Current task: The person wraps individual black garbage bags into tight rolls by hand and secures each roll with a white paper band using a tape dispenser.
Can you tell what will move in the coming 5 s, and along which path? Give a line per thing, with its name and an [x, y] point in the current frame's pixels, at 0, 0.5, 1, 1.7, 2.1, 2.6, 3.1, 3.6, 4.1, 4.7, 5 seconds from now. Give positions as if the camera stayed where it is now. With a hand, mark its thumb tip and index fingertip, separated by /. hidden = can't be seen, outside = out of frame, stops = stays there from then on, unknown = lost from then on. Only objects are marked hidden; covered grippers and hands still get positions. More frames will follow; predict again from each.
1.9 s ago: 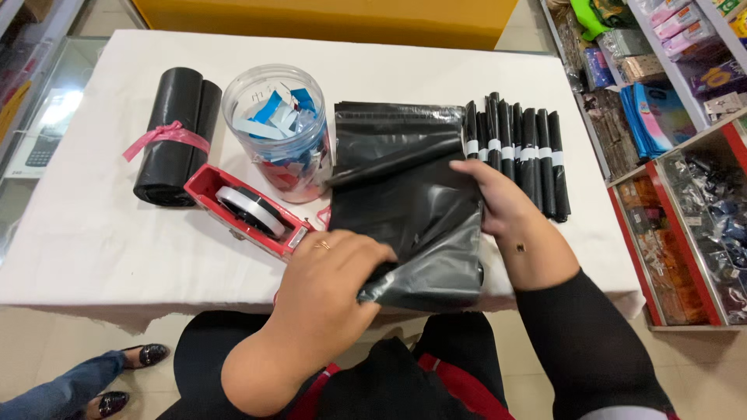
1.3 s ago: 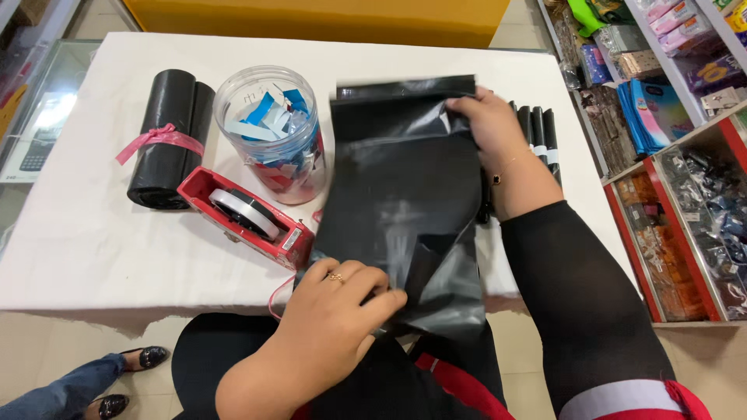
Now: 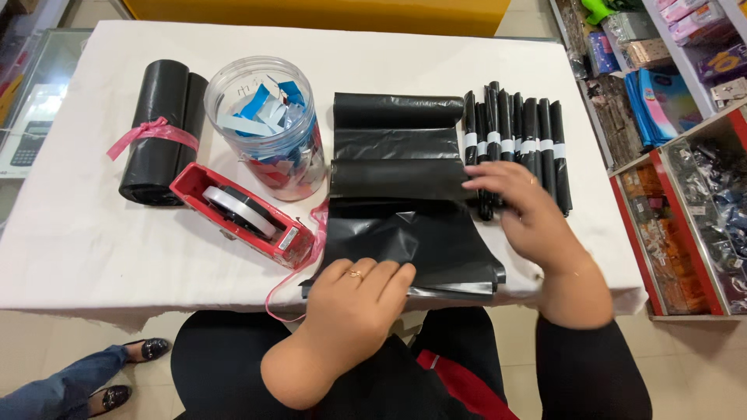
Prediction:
black garbage bag: [403, 228] [404, 236] [405, 234] [436, 227] [401, 232] [405, 244] [407, 244] [407, 233] [405, 232] [404, 237] [405, 238]
left hand: [405, 281]/[407, 272] [389, 291]/[407, 285] [419, 281]/[425, 274] [433, 264]/[436, 215] [356, 279]/[302, 220] [349, 279]/[355, 261] [341, 269]/[352, 260] [347, 258]/[318, 214] [346, 272]/[347, 244] [338, 271]/[347, 249] [342, 277]/[341, 246]
right hand: [515, 214]/[472, 193] [490, 245]/[448, 215] [452, 245]/[419, 227] [456, 222]/[459, 198] [468, 243]/[474, 231] [461, 288]/[465, 251] [479, 281]/[485, 237] [483, 250]/[511, 202] [479, 243]/[480, 220] [481, 238]/[479, 223] [493, 240]/[491, 225]

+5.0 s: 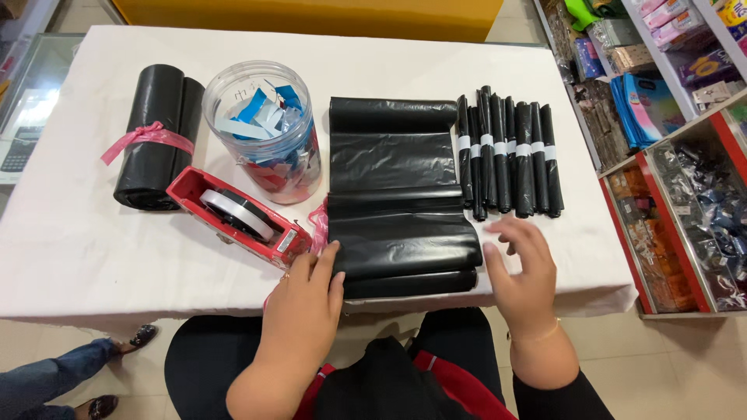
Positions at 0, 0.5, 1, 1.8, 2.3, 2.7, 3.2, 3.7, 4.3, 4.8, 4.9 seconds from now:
left hand: [341, 278]/[339, 247] [365, 293]/[389, 272] [367, 294]/[379, 279] [370, 280]/[370, 280] [363, 273]/[366, 275] [361, 280]/[360, 286] [362, 267]/[365, 272] [365, 268]/[363, 270] [362, 267]/[361, 271] [359, 259]/[360, 261] [359, 260]/[359, 264]
right hand: [489, 239]/[487, 225] [440, 275]/[427, 266] [429, 279]/[425, 270] [431, 277]/[433, 274] [441, 272]/[432, 270] [439, 276]/[438, 273] [439, 264]/[434, 260] [432, 266]/[434, 261] [433, 264]/[434, 259] [445, 254]/[432, 250] [444, 252]/[432, 249]

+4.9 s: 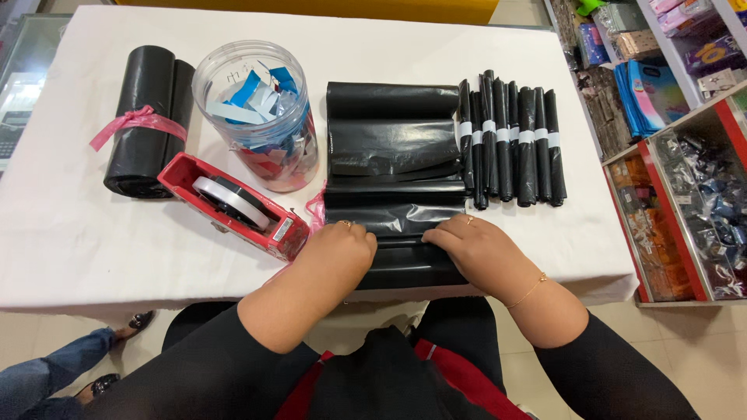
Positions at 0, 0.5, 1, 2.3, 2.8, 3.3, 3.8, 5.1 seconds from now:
black garbage bag: [396, 224] [397, 220] [397, 220] [399, 211] [397, 206] [400, 199] [407, 195] [411, 181]
left hand: [357, 249]/[357, 253] [362, 244]/[359, 242] [357, 242]/[359, 239] [362, 233]/[364, 230] [368, 231]/[369, 217] [379, 227]/[375, 206] [377, 211]/[378, 200] [398, 209]/[384, 198]
right hand: [444, 240]/[431, 237] [438, 236]/[429, 233] [430, 233]/[430, 228] [436, 217]/[428, 213] [430, 217]/[428, 212] [434, 201]/[429, 199] [429, 201]/[427, 194] [439, 177]/[433, 161]

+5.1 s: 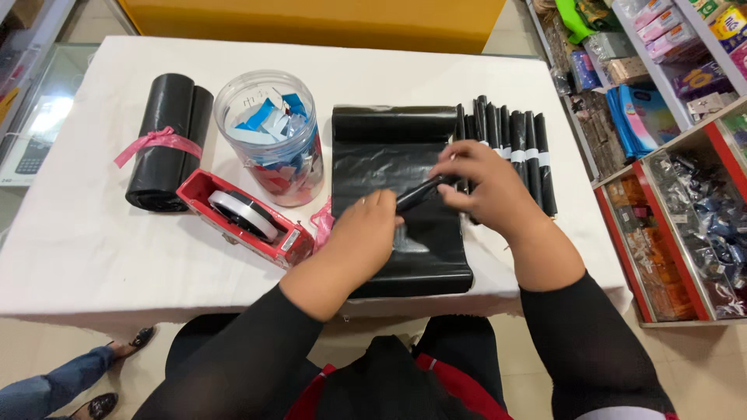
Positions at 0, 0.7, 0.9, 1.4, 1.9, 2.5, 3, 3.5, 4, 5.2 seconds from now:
black garbage bag: [411, 197] [340, 252] [310, 272] [281, 290] [279, 290] [294, 272] [335, 280] [350, 298] [351, 262] [342, 283]
white and blue paper band: hidden hidden hidden [262, 152] [257, 103] [304, 280] [336, 294] [346, 316] [349, 275] [337, 301]
left hand: [398, 223]/[385, 213] [362, 278]/[365, 290] [327, 286]/[331, 316] [299, 306]/[299, 333] [300, 305]/[301, 337] [311, 304]/[320, 312] [322, 290]/[342, 331] [334, 303]/[340, 369] [348, 286]/[352, 265] [331, 297]/[349, 299]
right hand: [436, 193]/[431, 179] [336, 187]/[329, 159] [273, 130]/[262, 122] [264, 163]/[287, 160] [275, 83]/[285, 72] [315, 275]/[320, 260] [352, 284]/[359, 258] [353, 319]/[337, 245] [348, 283]/[358, 225] [347, 296]/[361, 270]

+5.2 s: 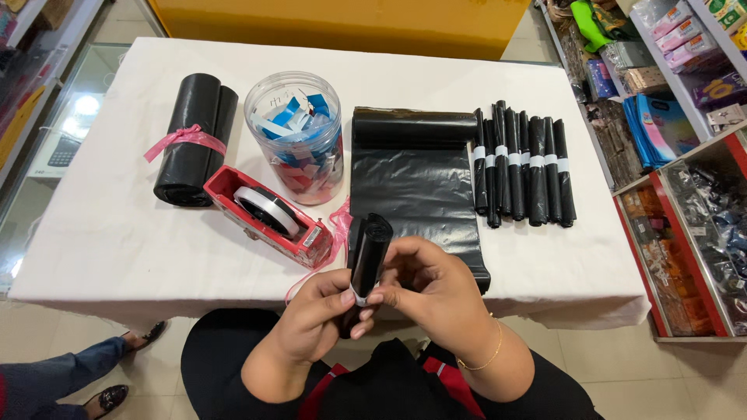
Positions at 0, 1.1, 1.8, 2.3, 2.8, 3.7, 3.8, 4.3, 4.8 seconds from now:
black garbage bag: [364, 280] [276, 262] [291, 268] [325, 271] [337, 274] [337, 287] [330, 293] [326, 289] [325, 280]
white and blue paper band: [360, 297] [279, 276] [295, 280] [323, 292] [327, 298] [333, 313] [330, 315] [329, 309] [328, 299]
left hand: [354, 293]/[371, 296] [281, 280]/[267, 275] [295, 290]/[277, 283] [326, 297]/[305, 288] [335, 306]/[317, 296] [338, 315]/[323, 293] [326, 323]/[321, 285] [319, 318]/[328, 282] [324, 305]/[329, 275]
right hand: [370, 293]/[384, 267] [302, 220]/[311, 227] [341, 245]/[345, 251] [342, 305]/[348, 309] [340, 296]/[351, 298] [343, 313]/[353, 308] [355, 320]/[361, 266] [348, 297]/[356, 281] [367, 325]/[360, 276]

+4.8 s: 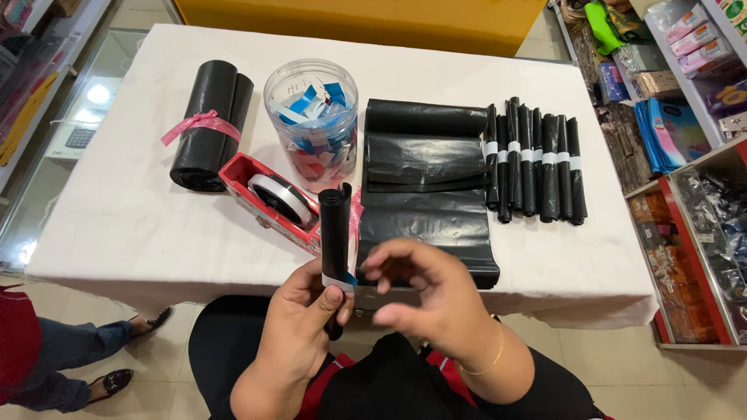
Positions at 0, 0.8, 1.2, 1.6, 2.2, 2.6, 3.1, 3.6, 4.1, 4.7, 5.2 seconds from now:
black garbage bag: [336, 266] [329, 275] [345, 283] [356, 261] [360, 254] [376, 266] [551, 127] [523, 136] [520, 135] [527, 151] [527, 151]
white and blue paper band: [338, 285] [343, 298] [351, 305] [357, 277] [359, 268] [376, 273] [553, 137] [520, 148] [524, 149] stops
left hand: [335, 290]/[340, 261] [334, 307]/[344, 293] [345, 310]/[345, 300] [350, 292]/[370, 257] [371, 288]/[358, 269] [369, 288]/[396, 300] [392, 294]/[406, 274] [400, 289]/[408, 275] [393, 288]/[404, 278] [403, 281]/[409, 260] [412, 262]/[411, 255]
right hand: [382, 306]/[373, 260] [359, 294]/[365, 289] [363, 295]/[377, 289] [366, 274]/[379, 267] [362, 269]/[378, 240] [369, 280]/[361, 272] [542, 133]/[557, 130] [500, 162]/[508, 157] [488, 175]/[492, 137] [482, 193]/[485, 192] [452, 251]/[447, 250]

